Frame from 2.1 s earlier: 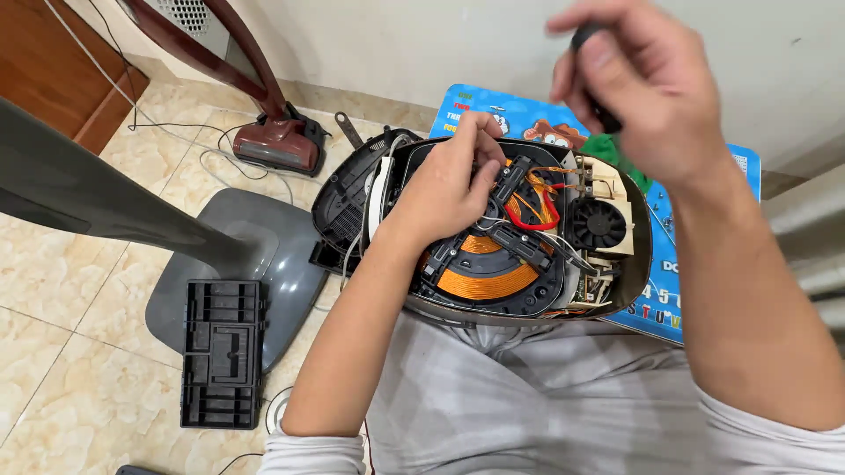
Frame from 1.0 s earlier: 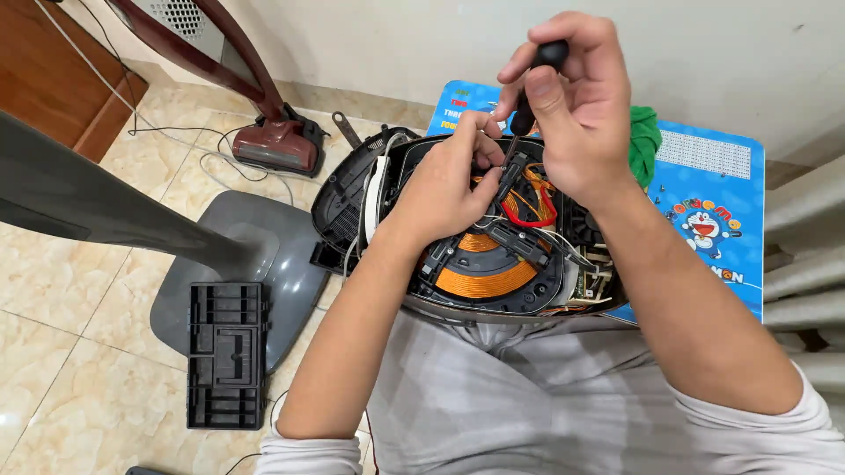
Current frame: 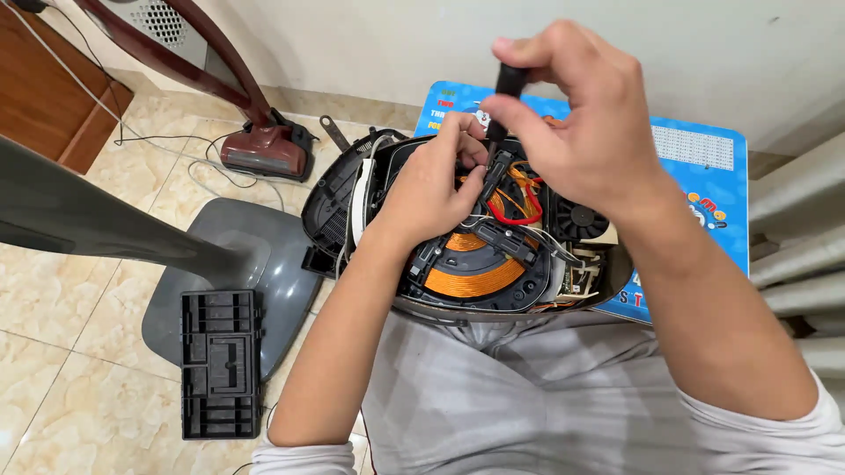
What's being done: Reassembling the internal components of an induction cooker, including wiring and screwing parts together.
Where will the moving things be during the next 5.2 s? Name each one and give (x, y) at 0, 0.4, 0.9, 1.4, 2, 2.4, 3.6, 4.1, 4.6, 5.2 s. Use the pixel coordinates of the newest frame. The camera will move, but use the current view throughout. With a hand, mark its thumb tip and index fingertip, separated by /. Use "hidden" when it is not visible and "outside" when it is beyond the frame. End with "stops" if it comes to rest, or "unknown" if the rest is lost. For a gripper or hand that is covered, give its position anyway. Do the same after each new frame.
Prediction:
right hand: (500, 111)/(507, 67) (497, 107)/(512, 54) (508, 122)/(524, 53) (482, 111)/(509, 56) (495, 96)/(505, 50) (509, 116)/(522, 74) (502, 109)/(522, 85) (492, 106)/(521, 74) (486, 99)/(500, 61) (479, 110)/(504, 59)

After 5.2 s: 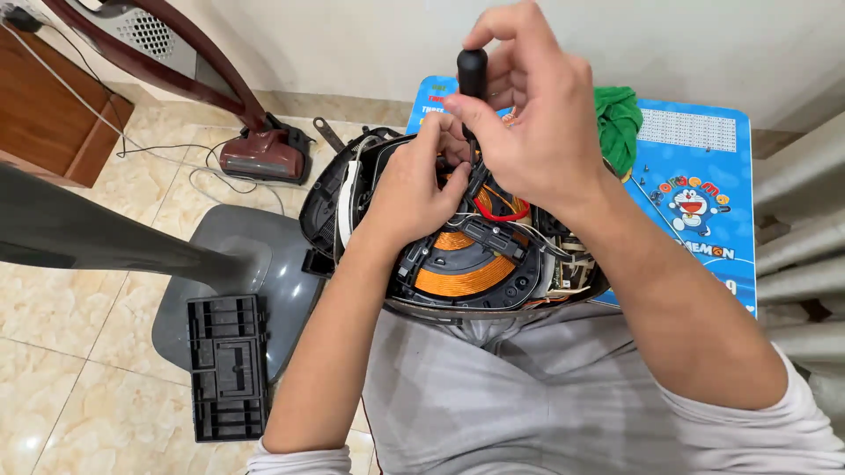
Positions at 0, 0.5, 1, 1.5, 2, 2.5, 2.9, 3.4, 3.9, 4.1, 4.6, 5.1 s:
black-handled screwdriver: (473, 106) (486, 108) (619, 153) (675, 172) (613, 78) (413, 147) (418, 152) (417, 156) (396, 111) (380, 137) stops
left hand: (461, 172)/(459, 140) (463, 173)/(462, 139) (460, 170)/(457, 142) (459, 171)/(457, 148) (378, 175)/(369, 151) (381, 188)/(380, 171) (383, 187)/(383, 173) (399, 198)/(397, 184) (393, 203)/(386, 179) (393, 204)/(385, 180) (391, 205)/(385, 174) (395, 203)/(391, 169)
right hand: (456, 104)/(474, 50) (485, 108)/(503, 70) (779, 22)/(786, 10) (676, 185)/(680, 174) (579, 103)/(575, 90) (408, 183)/(408, 181) (414, 185)/(414, 183) (412, 184)/(416, 178) (371, 90)/(368, 69) (358, 116)/(362, 101) (358, 121)/(357, 107) (354, 122)/(348, 97)

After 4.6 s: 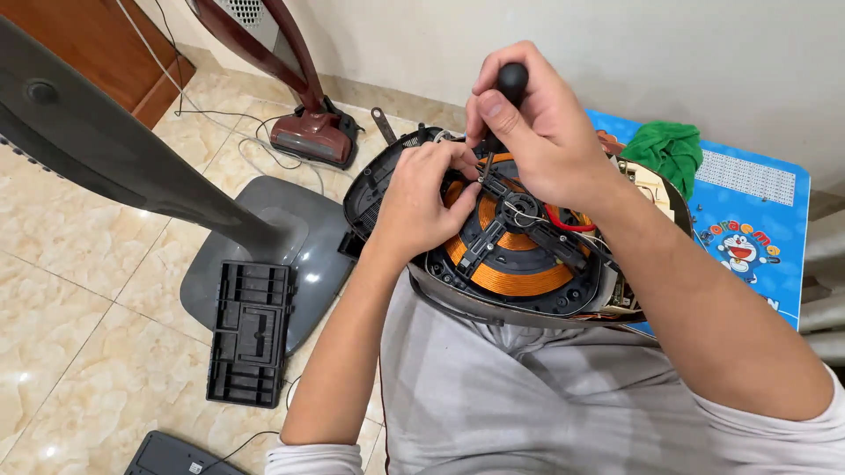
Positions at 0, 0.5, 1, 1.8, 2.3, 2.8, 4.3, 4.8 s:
black-handled screwdriver: (496, 121) (495, 120) (482, 122) (483, 133) (489, 122) (480, 129) (485, 134) (492, 132)
right hand: (481, 100)/(482, 88) (477, 101)/(477, 76) (460, 129)/(477, 70) (475, 122)/(482, 100) (481, 116)/(492, 80) (475, 136)/(497, 106) (486, 144)/(489, 99) (473, 136)/(488, 90)

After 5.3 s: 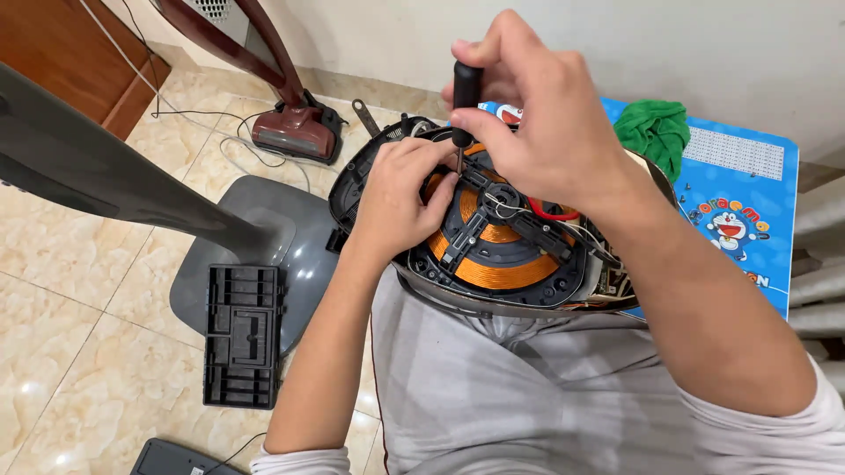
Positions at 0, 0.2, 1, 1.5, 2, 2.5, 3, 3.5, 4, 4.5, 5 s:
black-handled screwdriver: (465, 111) (459, 107) (455, 109) (472, 113) (832, 96) (727, 231) (796, 281) (666, 348) (770, 448) (685, 384) (670, 369)
left hand: (449, 182)/(458, 154) (453, 182)/(456, 157) (443, 182)/(452, 167) (442, 177)/(457, 139) (444, 171)/(464, 136) (445, 168)/(463, 137) (531, 263)/(550, 245) (583, 320)/(589, 313) (548, 311)/(568, 285) (544, 320)/(571, 292) (543, 322)/(573, 296)
right hand: (462, 118)/(476, 69) (453, 123)/(468, 74) (441, 131)/(464, 68) (463, 121)/(460, 67) outside (722, 239)/(729, 231) (731, 267)/(727, 258) (609, 362)/(607, 336) (752, 470)/(776, 473) (690, 403)/(714, 386) (673, 377)/(697, 367)

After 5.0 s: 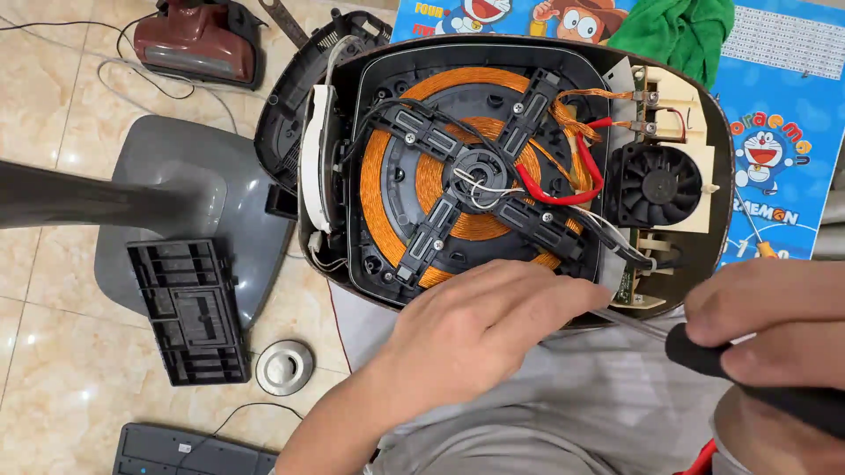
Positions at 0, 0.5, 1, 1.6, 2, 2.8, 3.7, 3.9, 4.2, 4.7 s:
black-handled screwdriver: (713, 354) (688, 326) (648, 318) (645, 345) (639, 344) (639, 298) (630, 293) (624, 293) (636, 290) (613, 283)
left hand: (554, 331)/(597, 293) (563, 314)/(599, 270) (572, 292)/(616, 231) (571, 300)/(594, 250) (572, 296)/(593, 251) (601, 311)/(612, 272) (561, 328)/(607, 223) (559, 329)/(606, 219) (568, 322)/(611, 221) (556, 329)/(605, 219)
right hand: (715, 361)/(753, 357) (745, 392)/(772, 347) (675, 345)/(660, 339) (667, 392)/(667, 398) (647, 390)/(644, 388) (629, 333)/(732, 313) (609, 334)/(684, 302) (596, 324)/(676, 303) (575, 297)/(677, 298) (586, 302)/(634, 278)

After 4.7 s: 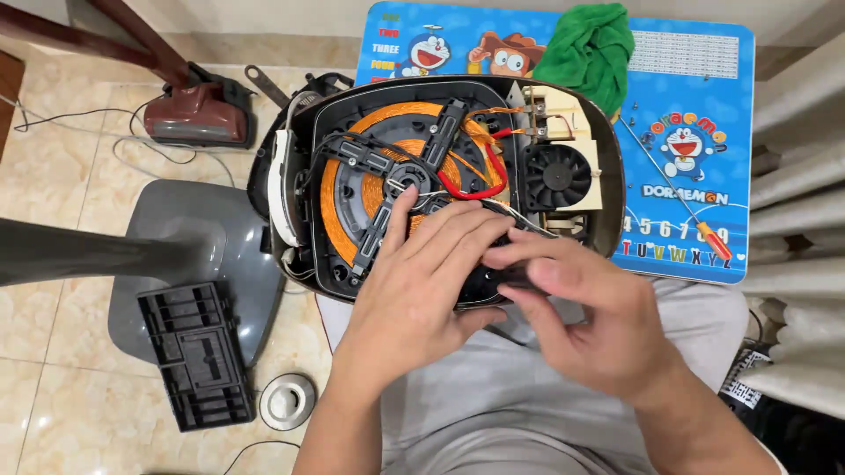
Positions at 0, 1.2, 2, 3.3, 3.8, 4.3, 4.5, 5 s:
black-handled screwdriver: (523, 276) (539, 273) (519, 291) (549, 283) (541, 272) (529, 288) (519, 309) (647, 315)
left hand: (493, 325)/(504, 224) (494, 324)/(505, 205) (502, 325)/(508, 208) (503, 328)/(511, 209) (501, 329)/(509, 209) (504, 324)/(507, 208) (499, 322)/(505, 209) (499, 324)/(502, 203)
right hand: (514, 298)/(525, 266) (502, 290)/(569, 270) (508, 316)/(533, 284) (539, 305)/(589, 282) (526, 286)/(578, 270) (521, 311)/(544, 284) (529, 331)/(536, 326) (816, 259)/(843, 224)

